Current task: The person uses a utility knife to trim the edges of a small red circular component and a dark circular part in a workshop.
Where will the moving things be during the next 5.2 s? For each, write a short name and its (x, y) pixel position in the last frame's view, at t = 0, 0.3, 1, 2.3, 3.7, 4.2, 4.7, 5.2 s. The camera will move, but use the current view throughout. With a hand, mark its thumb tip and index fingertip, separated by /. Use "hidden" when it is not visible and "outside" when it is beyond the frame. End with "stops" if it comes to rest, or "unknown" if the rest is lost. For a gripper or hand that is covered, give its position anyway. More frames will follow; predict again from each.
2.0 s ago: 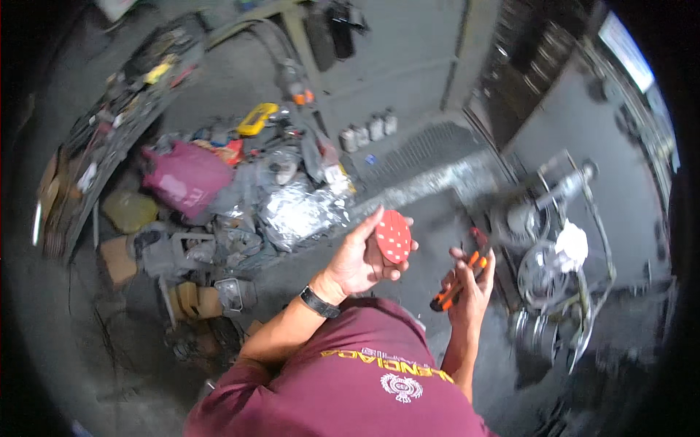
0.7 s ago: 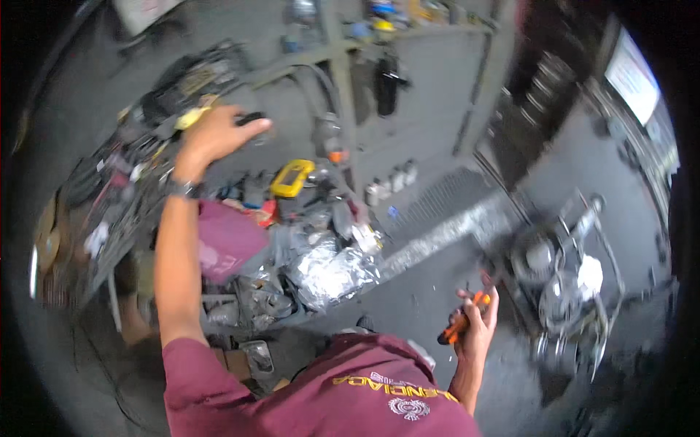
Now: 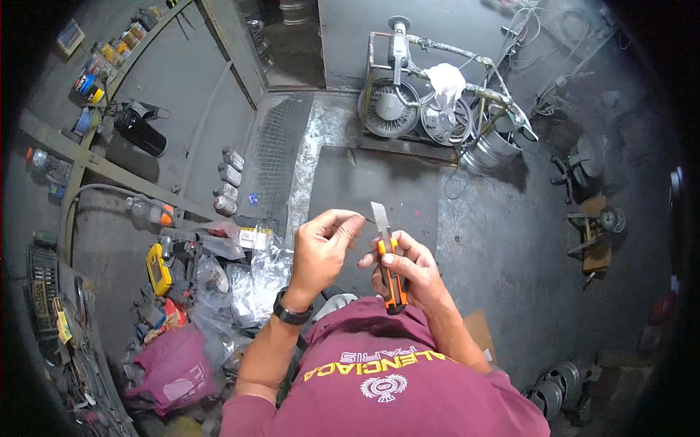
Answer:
orange and black utility knife: (390, 268) (438, 242) (442, 250) (399, 202) (384, 263) (412, 270) (442, 286) (464, 235)
black disc with oversized red tape backing: hidden hidden (346, 322) (340, 332) (328, 317) (380, 315) (435, 318) (472, 269)
small red tape scrap: (367, 220) (394, 219) (424, 260) hidden hidden hidden hidden hidden
left hand: (355, 217)/(356, 218) (386, 224)/(388, 216) (426, 263)/(424, 261) (349, 330)/(335, 334) (334, 320)/(333, 315) (366, 300)/(363, 296) (406, 297)/(396, 290) (381, 301)/(385, 296)
right hand: (387, 255)/(379, 238) (428, 229)/(421, 217) (426, 251)/(428, 250) (388, 204)/(388, 198) (374, 268)/(373, 265) (394, 280)/(392, 271) (423, 288)/(421, 273) (448, 245)/(437, 233)

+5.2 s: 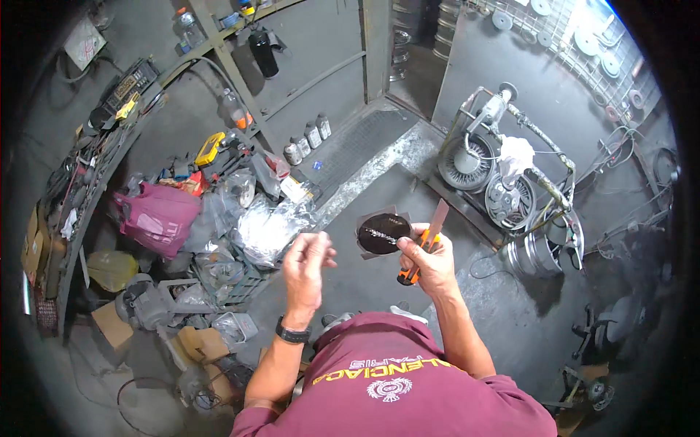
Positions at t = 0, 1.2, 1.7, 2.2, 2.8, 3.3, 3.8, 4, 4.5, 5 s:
orange and black utility knife: (423, 247) (477, 244) (434, 238) (426, 238) (399, 202) (399, 202) (395, 198) (395, 197) (395, 195) (388, 203)
black disc with oversized red tape backing: (383, 233) (442, 229) (404, 207) (386, 186) (384, 182) (386, 187) (381, 189) (381, 193) (379, 203) (372, 185)
left hand: (315, 236)/(323, 240) (410, 205)/(428, 229) (400, 200)/(398, 195) (390, 192)/(398, 176) (384, 189)/(395, 166) (385, 188)/(400, 171) (386, 191)/(395, 174) (384, 197)/(393, 180) (382, 204)/(390, 190) (380, 189)/(388, 175)
right hand: (400, 240)/(402, 230) (455, 236)/(459, 227) (422, 222)/(424, 218) (429, 223)/(430, 217) (390, 207)/(402, 194) (392, 212)/(404, 198) (389, 207)/(402, 195) (389, 205)/(402, 195) (391, 202)/(400, 197) (384, 210)/(393, 206)

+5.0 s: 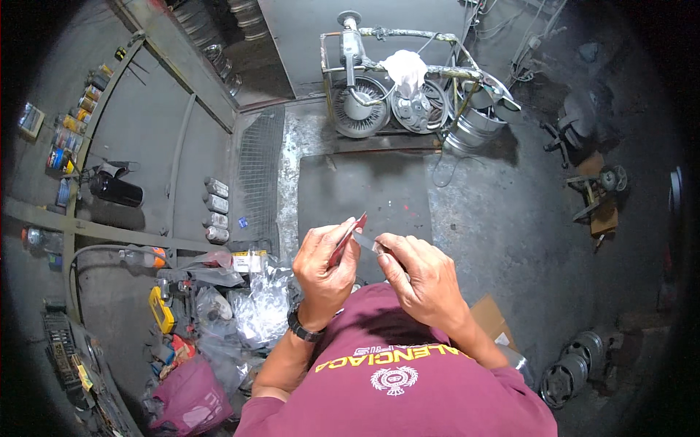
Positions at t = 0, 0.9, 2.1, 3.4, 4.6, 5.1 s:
orange and black utility knife: (377, 248) (373, 239) (374, 239) (372, 250) (372, 243) (405, 253)
black disc with oversized red tape backing: (345, 243) (358, 256) (359, 255) (345, 252) (357, 267) (351, 248)
left hand: (353, 237)/(351, 220) (364, 252)/(362, 235) (359, 248)/(357, 235) (356, 248)/(352, 233) (361, 254)/(362, 243) (360, 242)/(352, 233)
right hand: (382, 258)/(383, 245) (383, 251)/(382, 243) (382, 253)/(382, 238) (380, 264)/(381, 246) (379, 255)/(390, 250) (400, 261)/(393, 247)

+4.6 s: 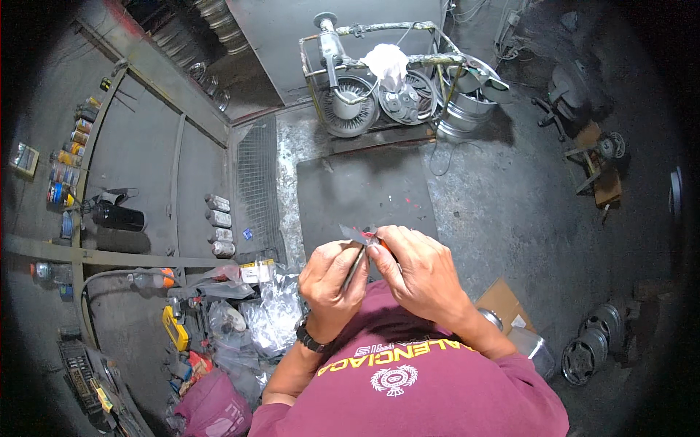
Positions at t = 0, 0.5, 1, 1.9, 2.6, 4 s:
orange and black utility knife: (365, 240) (400, 246) (385, 253) (380, 244) (378, 238) (375, 234)
black disc with oversized red tape backing: (354, 265) (347, 248) (340, 249) (349, 252) (356, 253) (348, 253)
left hand: (357, 252)/(356, 241) (355, 240)/(346, 233) (351, 240)/(343, 227) (356, 248)/(352, 237) stops
right hand: (373, 252)/(385, 245) (395, 256)/(387, 242) (381, 265)/(387, 242) (380, 254)/(385, 244) (379, 249)/(381, 236) (373, 248)/(378, 240)

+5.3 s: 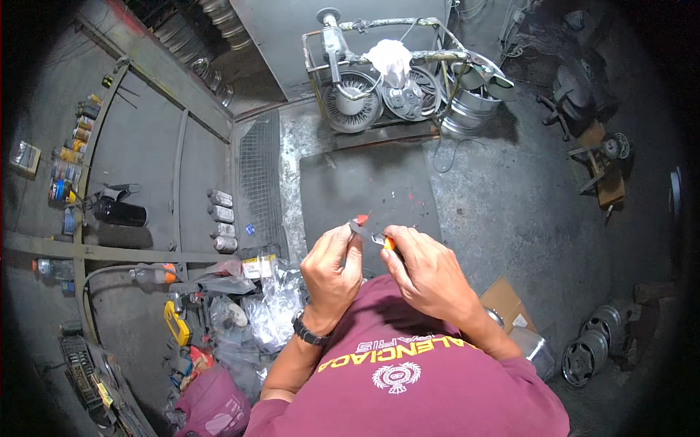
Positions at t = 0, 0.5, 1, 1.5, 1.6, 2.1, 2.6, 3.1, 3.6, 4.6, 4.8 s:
right hand: (385, 254)/(391, 238) (385, 250)/(392, 239) (375, 243)/(381, 233) (377, 251)/(385, 240) stops

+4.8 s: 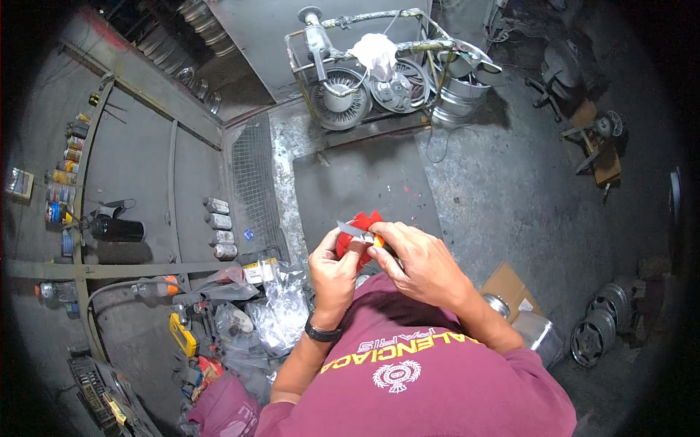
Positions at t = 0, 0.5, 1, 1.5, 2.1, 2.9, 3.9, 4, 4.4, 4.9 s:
orange and black utility knife: (373, 239) (378, 238) (374, 229) (376, 237) (377, 228) (376, 234) (419, 215) (428, 210) (495, 200) (522, 179)
black disc with oversized red tape backing: (357, 238) (341, 239) (345, 242) (340, 241) (347, 242) (345, 245) (367, 235) (385, 232) (464, 220) (499, 223)
left hand: (359, 238)/(358, 227) (350, 233)/(340, 222) (353, 237)/(347, 227) (348, 236)/(341, 225) (353, 240)/(348, 228) (351, 243)/(346, 231) (364, 233)/(353, 222) (381, 228)/(369, 215) (466, 214)/(458, 193) (502, 218)/(493, 190)
right hand: (374, 250)/(379, 231) (378, 250)/(385, 236) (372, 238)/(379, 230) (376, 246)/(382, 235) (377, 239)/(381, 228) (379, 246)/(379, 232) (396, 234)/(394, 225) (408, 227)/(413, 214) (481, 212)/(477, 205) (507, 186)/(503, 186)

